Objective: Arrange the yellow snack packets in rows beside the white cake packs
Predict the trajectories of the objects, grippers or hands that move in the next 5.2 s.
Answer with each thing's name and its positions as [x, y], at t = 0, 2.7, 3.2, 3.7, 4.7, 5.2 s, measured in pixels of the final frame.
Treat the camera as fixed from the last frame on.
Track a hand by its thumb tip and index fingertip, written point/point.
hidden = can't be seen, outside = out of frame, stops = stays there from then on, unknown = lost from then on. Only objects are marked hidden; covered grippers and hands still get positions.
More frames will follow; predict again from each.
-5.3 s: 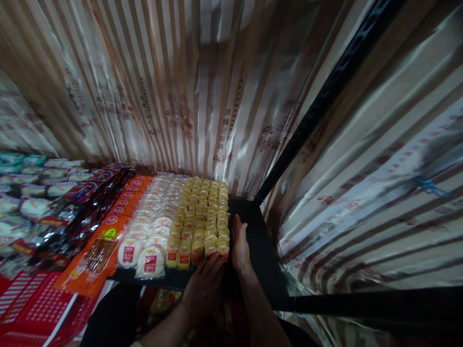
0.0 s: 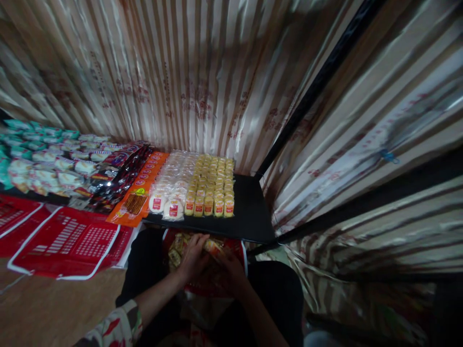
yellow snack packet: [213, 247] hidden [236, 169] stops

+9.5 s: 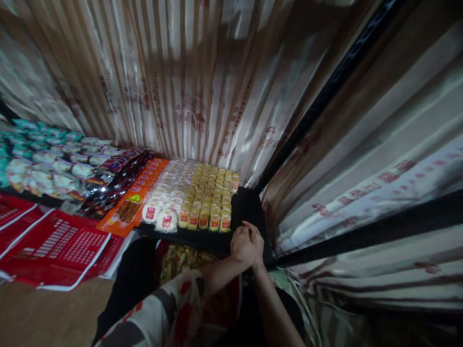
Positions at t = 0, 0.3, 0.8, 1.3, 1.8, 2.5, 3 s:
yellow snack packet: hidden hidden hidden hidden [197, 271] [236, 267] [250, 246]
left hand: [263, 236]/[258, 225] [225, 275]/[230, 269] [169, 267]/[167, 261] [173, 261]/[171, 255] [195, 265]/[194, 257] [222, 259]/[223, 246] [235, 240]/[237, 227]

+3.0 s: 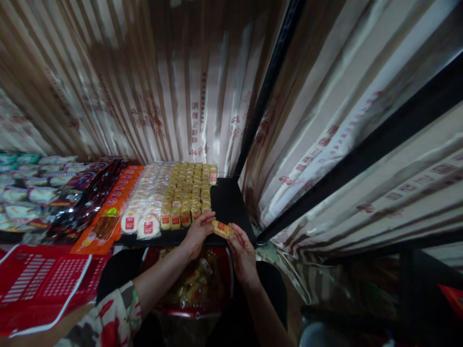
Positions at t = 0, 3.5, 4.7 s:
yellow snack packet: [222, 229] [213, 182] [213, 182]
left hand: [214, 228]/[215, 215] [224, 249]/[225, 236] [190, 277]/[188, 269]
right hand: [232, 234]/[233, 226] [221, 240]/[217, 230] [196, 278]/[189, 271]

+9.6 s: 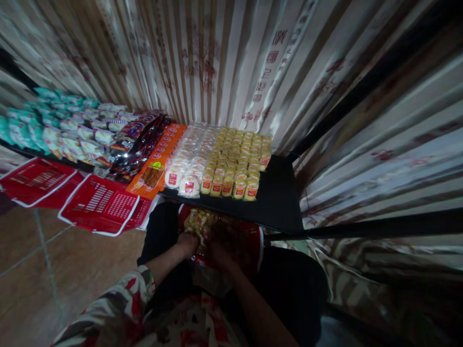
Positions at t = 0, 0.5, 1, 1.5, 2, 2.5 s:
yellow snack packet: hidden hidden [250, 234] [277, 221] [283, 212] [284, 188]
right hand: [205, 252]/[201, 246] [212, 244]/[210, 242] [261, 234]/[254, 228] [288, 236]/[287, 227] [296, 226]/[302, 217] [293, 186]/[296, 181]

